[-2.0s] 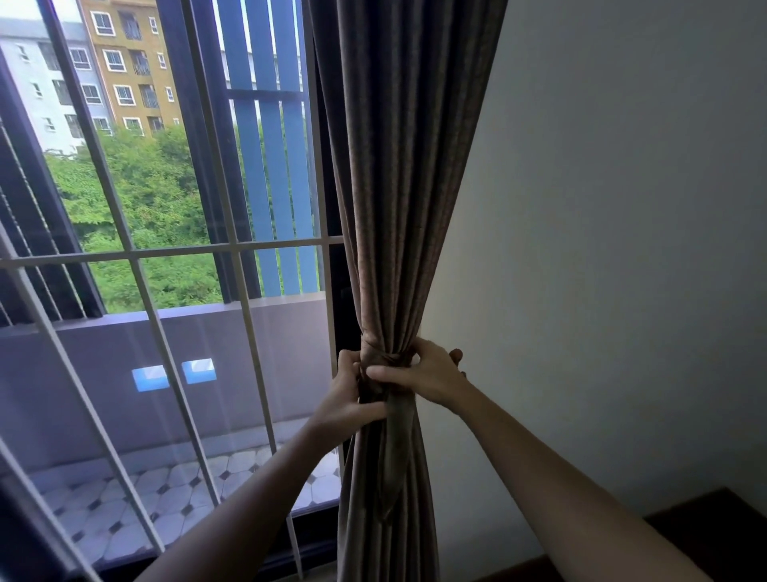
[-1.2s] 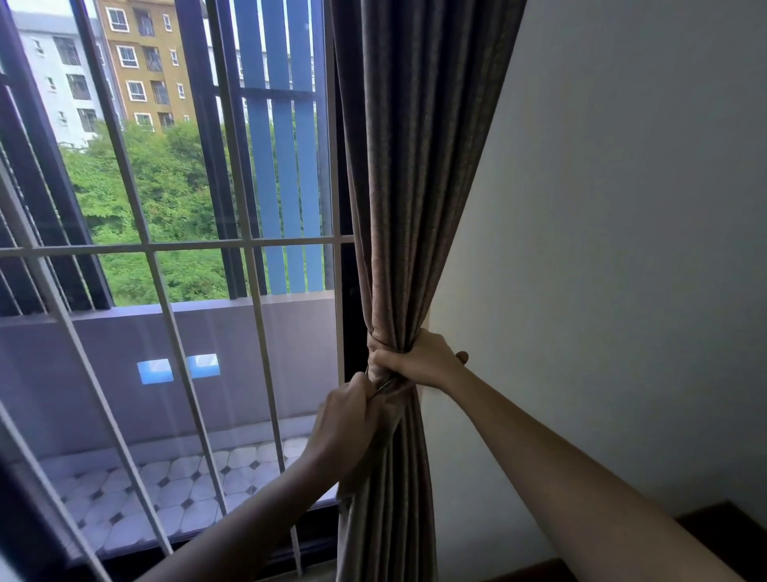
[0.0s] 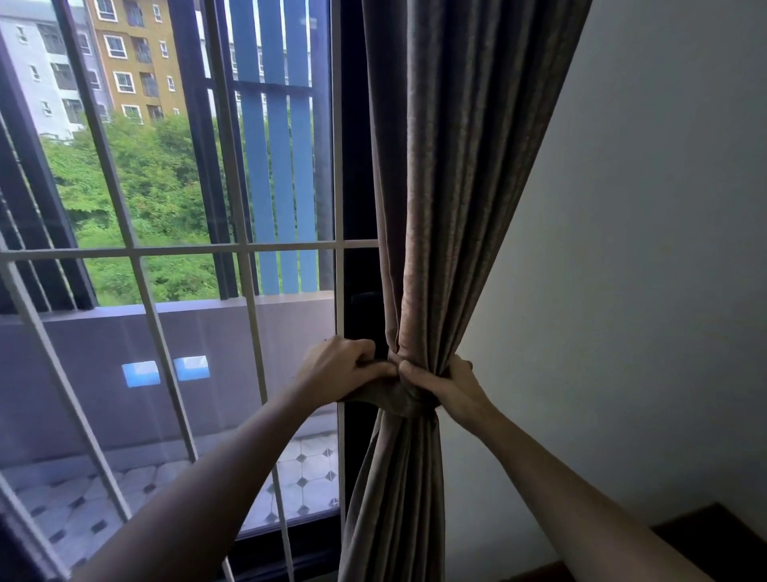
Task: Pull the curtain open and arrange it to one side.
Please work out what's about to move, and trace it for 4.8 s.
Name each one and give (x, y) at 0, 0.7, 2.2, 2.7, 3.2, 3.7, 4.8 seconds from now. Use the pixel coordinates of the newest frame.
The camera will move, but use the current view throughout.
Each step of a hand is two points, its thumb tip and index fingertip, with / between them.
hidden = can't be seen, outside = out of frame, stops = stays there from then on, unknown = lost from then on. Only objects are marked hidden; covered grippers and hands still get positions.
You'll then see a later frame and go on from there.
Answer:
brown pleated curtain: (437, 264) (540, 258) (580, 269) (574, 272) (556, 267) (528, 256) (471, 274)
brown fabric tie strap: (389, 396) (471, 403) (524, 408) (521, 406) (511, 404) (490, 407) (444, 385)
left hand: (401, 365)/(366, 364) (442, 394)/(438, 393) (473, 385)/(477, 382) (470, 367)/(474, 364) (470, 393)/(475, 402) (452, 378)/(459, 364) (416, 292)/(417, 258)
right hand: (396, 371)/(402, 352) (490, 380)/(494, 354) (533, 379)/(543, 353) (532, 377)/(544, 350) (514, 367)/(527, 344) (484, 375)/(497, 361) (479, 325)/(481, 307)

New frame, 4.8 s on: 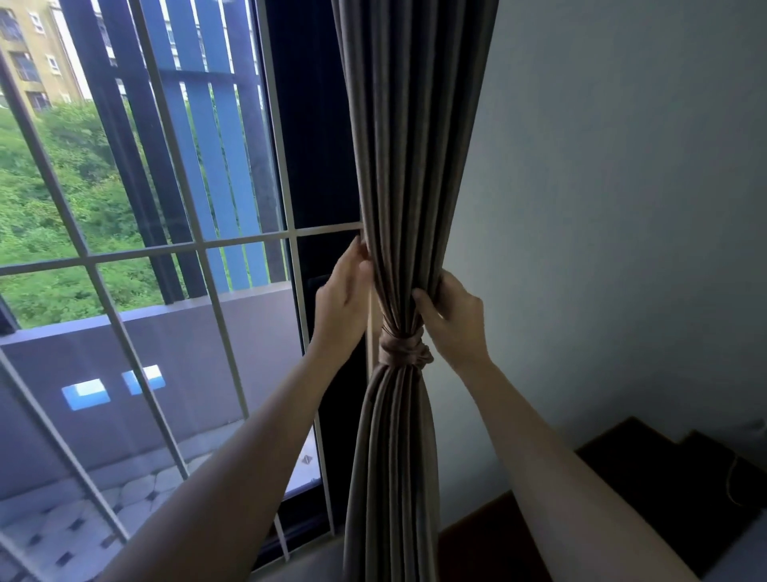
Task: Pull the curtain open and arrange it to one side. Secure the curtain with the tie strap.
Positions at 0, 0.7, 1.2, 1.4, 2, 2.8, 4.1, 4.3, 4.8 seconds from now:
brown pleated curtain: (407, 246) (398, 254) (390, 240) (378, 240) (189, 244) (189, 244) hidden hidden hidden
left hand: (366, 267)/(363, 238) (376, 400)/(369, 405) (371, 395)/(365, 396) (345, 387)/(351, 380) outside outside unknown
right hand: (421, 289)/(421, 273) (411, 410)/(407, 402) (397, 393)/(411, 374) (387, 401)/(411, 384) (9, 475)/(63, 472) outside unknown

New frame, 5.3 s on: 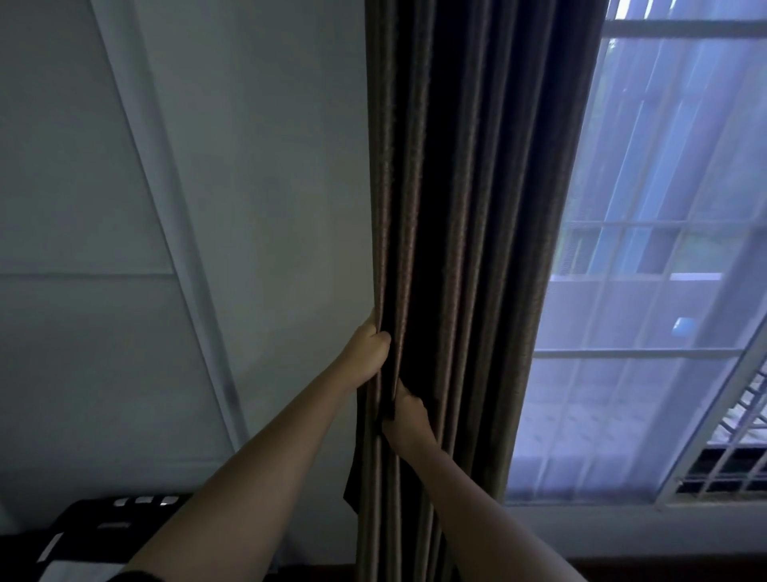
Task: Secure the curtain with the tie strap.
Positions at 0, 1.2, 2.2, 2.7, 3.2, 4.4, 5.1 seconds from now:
brown pleated curtain: (453, 278) (449, 273) (459, 270) (458, 268) (462, 265) (465, 268) (466, 270)
left hand: (384, 336)/(396, 303) (386, 325)/(385, 288) (423, 329)/(402, 285) (399, 318)/(391, 292) (399, 331)/(408, 309) (409, 328)/(402, 291) (427, 345)/(433, 304)
right hand: (384, 415)/(387, 368) (412, 369)/(413, 346) (377, 414)/(377, 374) (442, 302)/(479, 282) (413, 396)/(418, 355) (457, 308)/(485, 284) (404, 415)/(402, 381)

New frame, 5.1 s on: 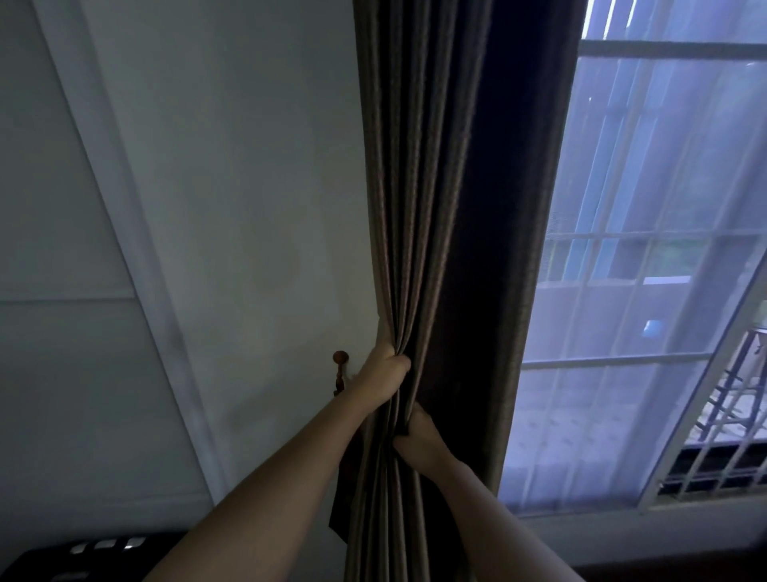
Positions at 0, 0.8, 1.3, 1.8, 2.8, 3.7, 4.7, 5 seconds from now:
brown pleated curtain: (446, 286) (445, 284) (441, 282) (421, 277) (418, 274) (418, 269) (410, 270) (411, 272)
left hand: (409, 366)/(413, 322) (440, 338)/(402, 301) (405, 337)/(392, 311) (413, 337)/(405, 302) (415, 344)/(421, 324) (407, 349)/(412, 324) (415, 361)/(406, 346) (425, 336)/(403, 299)
right hand: (387, 440)/(383, 403) (378, 428)/(376, 417) (484, 347)/(520, 333) (440, 403)/(420, 371) (390, 395)/(407, 357) (389, 404)/(405, 365) (380, 395)/(399, 368) (378, 383)/(403, 362)

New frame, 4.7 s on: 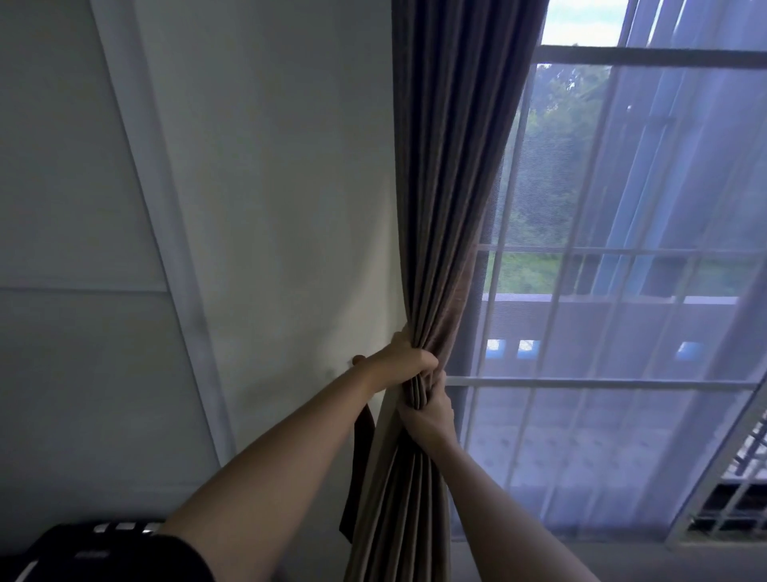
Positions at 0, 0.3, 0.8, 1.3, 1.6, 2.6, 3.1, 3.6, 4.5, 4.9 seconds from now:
brown pleated curtain: (436, 278) (437, 280) (446, 287) (450, 296) (451, 297) (438, 289) (433, 291) (431, 287) (413, 282) (418, 285)
brown fabric tie strap: (360, 462) (360, 462) (366, 453) (371, 459) (348, 483) (427, 493) (430, 452) (441, 437) (425, 407) (415, 401)
left hand: (437, 372)/(428, 355) (450, 347)/(427, 307) (363, 396)/(349, 400) (359, 405)/(355, 408) (339, 424)/(337, 423) (408, 433)/(417, 427) (419, 434)/(413, 414) (448, 428)/(419, 396) (419, 398)/(403, 406) (424, 408)/(416, 407)
right hand: (399, 403)/(419, 377) (398, 391)/(424, 371) (412, 395)/(441, 369) (415, 395)/(435, 374) (418, 402)/(436, 376) (396, 400)/(414, 383) (389, 397)/(401, 386) (391, 381)/(407, 373) (430, 409)/(407, 377) (384, 388)/(389, 380)

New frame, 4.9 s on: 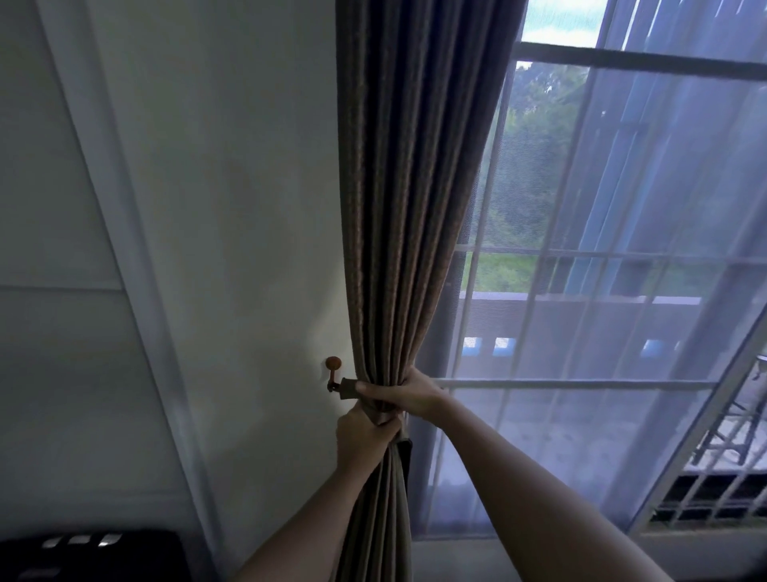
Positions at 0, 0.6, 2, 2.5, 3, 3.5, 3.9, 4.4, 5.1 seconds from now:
brown pleated curtain: (393, 286) (403, 283) (403, 282) (406, 280) (411, 284) (410, 287) (412, 287) (414, 288) (408, 294)
brown fabric tie strap: (383, 414) (387, 426) (379, 420) (383, 421) (380, 417) (365, 416) (346, 399) (322, 399) (357, 445)
left hand: (398, 412)/(390, 411) (364, 404)/(374, 397) (365, 389)/(380, 384) (365, 388)/(369, 361) (358, 391)/(356, 393) (339, 380)/(334, 376) (324, 392)/(306, 389) (292, 432)/(295, 412) (346, 495)/(362, 451)
right hand: (356, 394)/(361, 385) (368, 392)/(384, 375) (360, 384)/(381, 371) (367, 397)/(375, 376) (372, 374)/(395, 362) (376, 384)/(393, 372) (377, 385)/(397, 371) (379, 387)/(398, 373) (370, 401)/(387, 387)

